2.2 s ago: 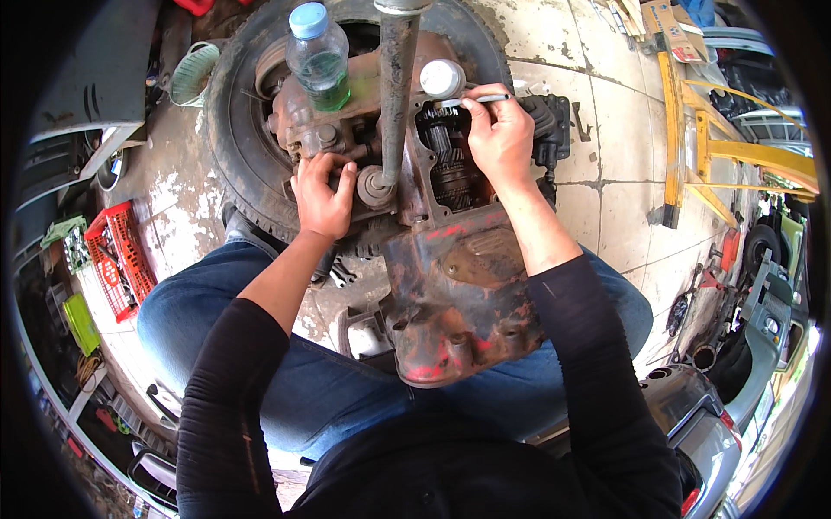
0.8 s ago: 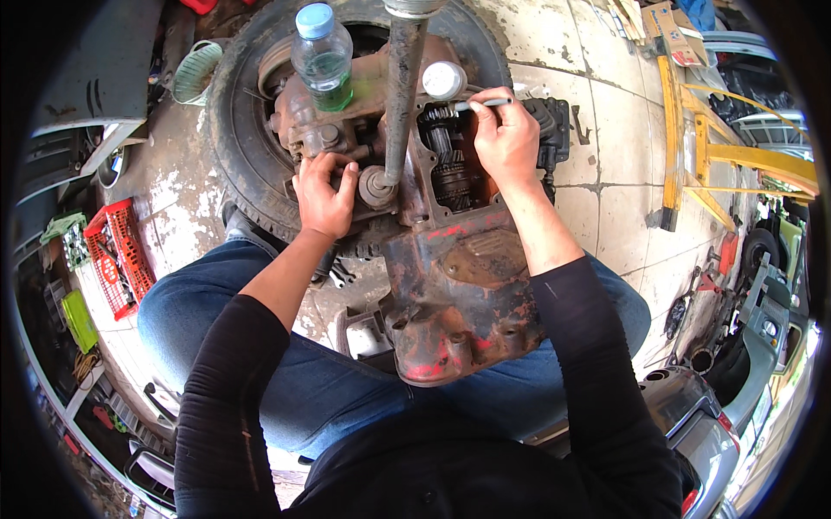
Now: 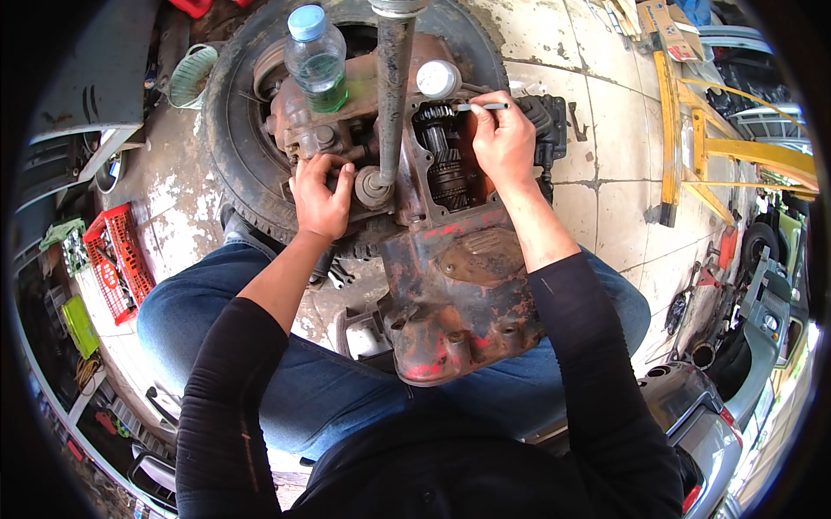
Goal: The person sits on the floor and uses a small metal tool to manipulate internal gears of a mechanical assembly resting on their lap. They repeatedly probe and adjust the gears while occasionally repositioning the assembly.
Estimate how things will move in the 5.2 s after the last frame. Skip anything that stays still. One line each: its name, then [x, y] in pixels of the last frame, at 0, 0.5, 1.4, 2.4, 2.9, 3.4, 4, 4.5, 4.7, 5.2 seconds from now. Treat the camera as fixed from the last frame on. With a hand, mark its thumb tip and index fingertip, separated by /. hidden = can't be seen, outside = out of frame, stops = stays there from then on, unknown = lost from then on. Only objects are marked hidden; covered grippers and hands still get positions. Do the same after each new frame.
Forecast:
slim grey metal tool: [480, 106] [477, 107] [464, 107] [437, 126] [435, 141] [430, 143] [449, 127] [437, 143] [450, 128] [462, 115]
right hand: [474, 105]/[477, 104] [475, 102]/[478, 101] [459, 105]/[460, 102] [431, 131]/[429, 126] [437, 139]/[429, 133] [435, 143]/[427, 135] [444, 126]/[445, 121] [439, 139]/[431, 133] [441, 127]/[443, 124] [458, 116]/[459, 113]

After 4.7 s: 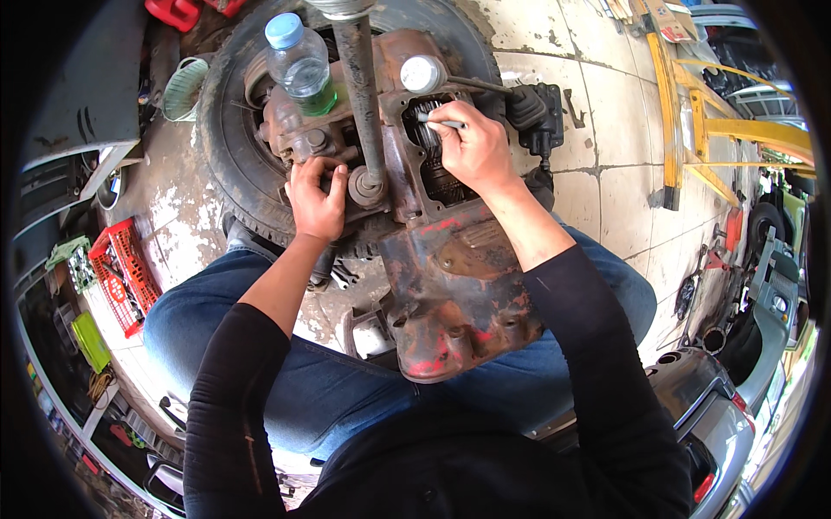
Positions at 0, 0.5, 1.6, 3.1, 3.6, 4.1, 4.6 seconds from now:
slim grey metal tool: [441, 122] [453, 109] [484, 116] [461, 111] [468, 116] stops
right hand: [433, 122]/[434, 119] [449, 109]/[450, 106] [479, 120]/[477, 118] [456, 112]/[453, 109] [460, 119]/[454, 114] [455, 115]/[448, 119] [458, 116]/[450, 122]

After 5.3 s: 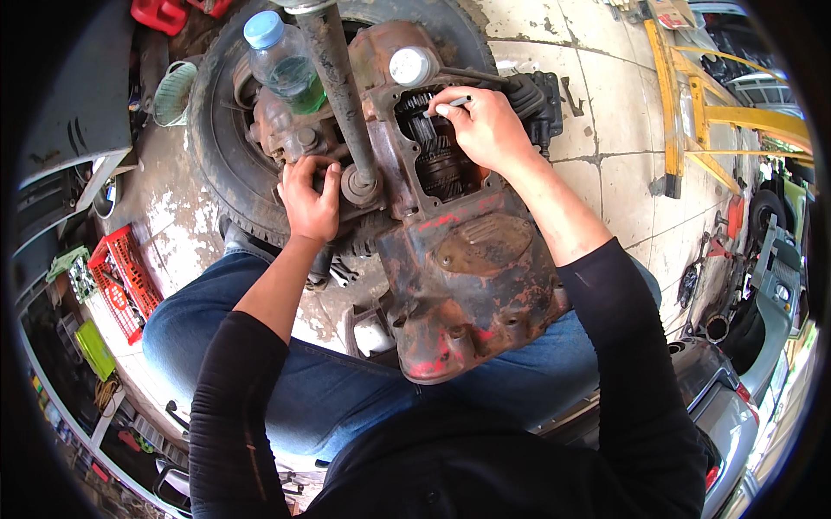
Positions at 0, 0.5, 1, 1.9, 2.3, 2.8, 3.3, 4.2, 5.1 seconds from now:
slim grey metal tool: [448, 105] [449, 105] [450, 105] [445, 114] [432, 116] [448, 101] [447, 104] [436, 110] [453, 101]

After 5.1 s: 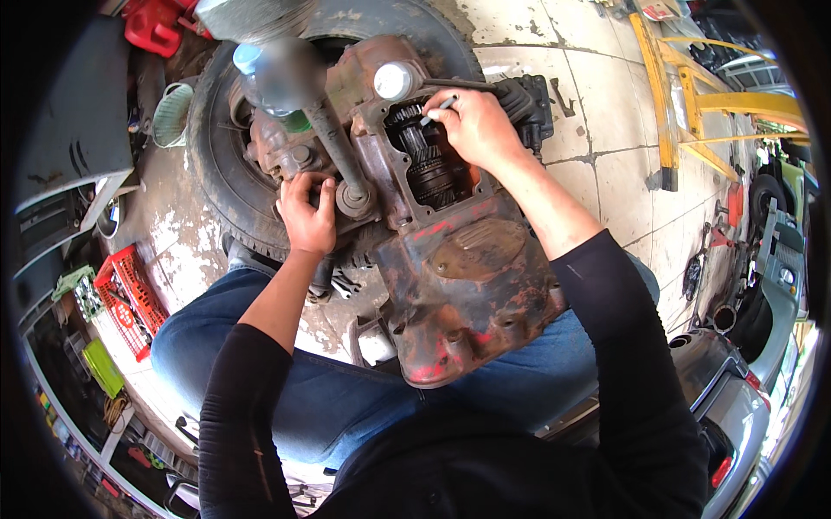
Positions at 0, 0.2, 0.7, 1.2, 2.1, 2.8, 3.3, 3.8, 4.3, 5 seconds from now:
slim grey metal tool: [439, 110] [443, 114] [438, 113] [426, 113] [505, 114] [521, 128] [524, 100] [523, 98] [523, 95] [522, 91]
clear plastic bottle with blue cap and green liquid: [274, 88] [274, 88] [274, 88] [274, 88] [274, 88] [285, 84] [319, 108] [304, 106] [282, 101] [285, 105]
left hand: [330, 181]/[326, 184] [328, 182]/[324, 183] [320, 182]/[320, 180] [315, 183]/[315, 183] [327, 178]/[324, 181] [304, 94]/[261, 54] [299, 120]/[325, 84] [306, 106]/[326, 85] [284, 98]/[303, 69] [288, 94]/[307, 70]
right hand: [435, 109]/[431, 110] [439, 111]/[435, 113] [435, 111]/[432, 112] [426, 117]/[426, 120] [496, 112]/[493, 115] [510, 120]/[512, 124] [513, 108]/[514, 111] stops

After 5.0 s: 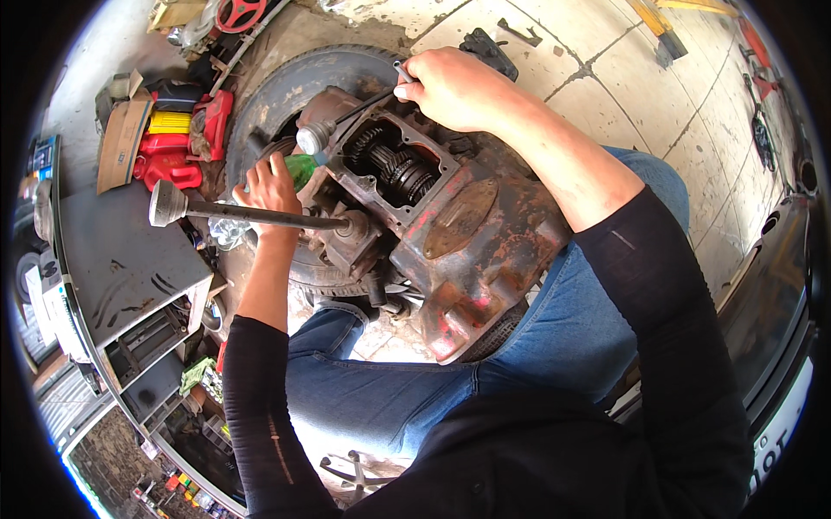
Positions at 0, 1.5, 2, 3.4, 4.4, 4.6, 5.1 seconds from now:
clear plastic bottle with blue cap and green liquid: [266, 195] [272, 193] [267, 201] [294, 196] [309, 183] stops
left hand: [276, 181]/[275, 160] [287, 171]/[285, 163] [271, 187]/[270, 171] [314, 194]/[312, 170] [330, 184]/[335, 157] [334, 189]/[336, 156] [328, 182]/[333, 153]

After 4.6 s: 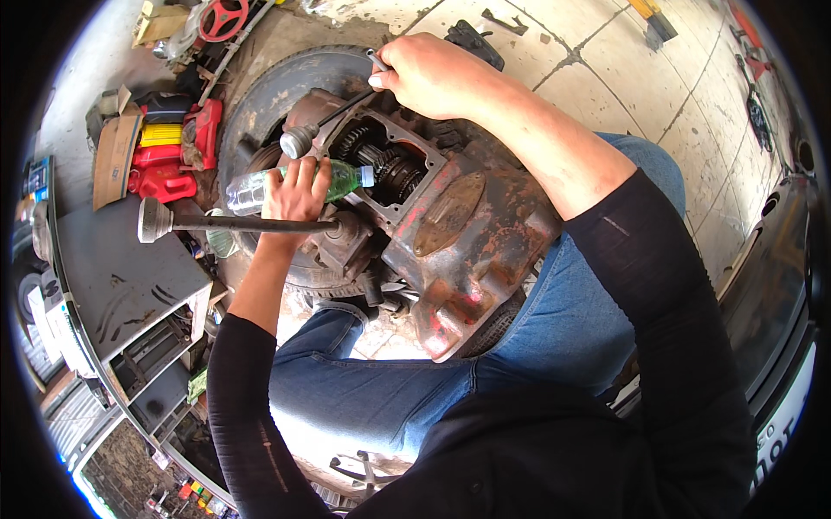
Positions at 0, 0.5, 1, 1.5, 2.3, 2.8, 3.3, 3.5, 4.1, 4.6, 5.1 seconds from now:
slim grey metal tool: [378, 64] [379, 63] [381, 63] [379, 63] [410, 76] [422, 69] [422, 69] [418, 68] [415, 63] [411, 51] [419, 52]
clear plastic bottle with blue cap and green liquid: [299, 187] [293, 188] [275, 202] [267, 202] [247, 245] [275, 245] [268, 246] [269, 270] [253, 246] [265, 292] [337, 307]
left hand: [323, 192]/[322, 158] [316, 184]/[320, 156] [297, 187]/[298, 161] [275, 186]/[276, 164] [262, 256]/[234, 236] [287, 235]/[280, 210] [279, 243]/[267, 216] [282, 282]/[262, 250] [270, 240]/[245, 217] [281, 289]/[236, 266] [351, 305]/[337, 279]
right hand: [372, 79]/[392, 80] [371, 79]/[393, 78] [373, 79]/[393, 78] [373, 78]/[393, 79] [388, 75]/[406, 70] [404, 72]/[417, 69] [405, 70]/[417, 69] [399, 67]/[413, 63] [396, 61]/[410, 60] [391, 51]/[404, 47] [395, 49]/[409, 44]

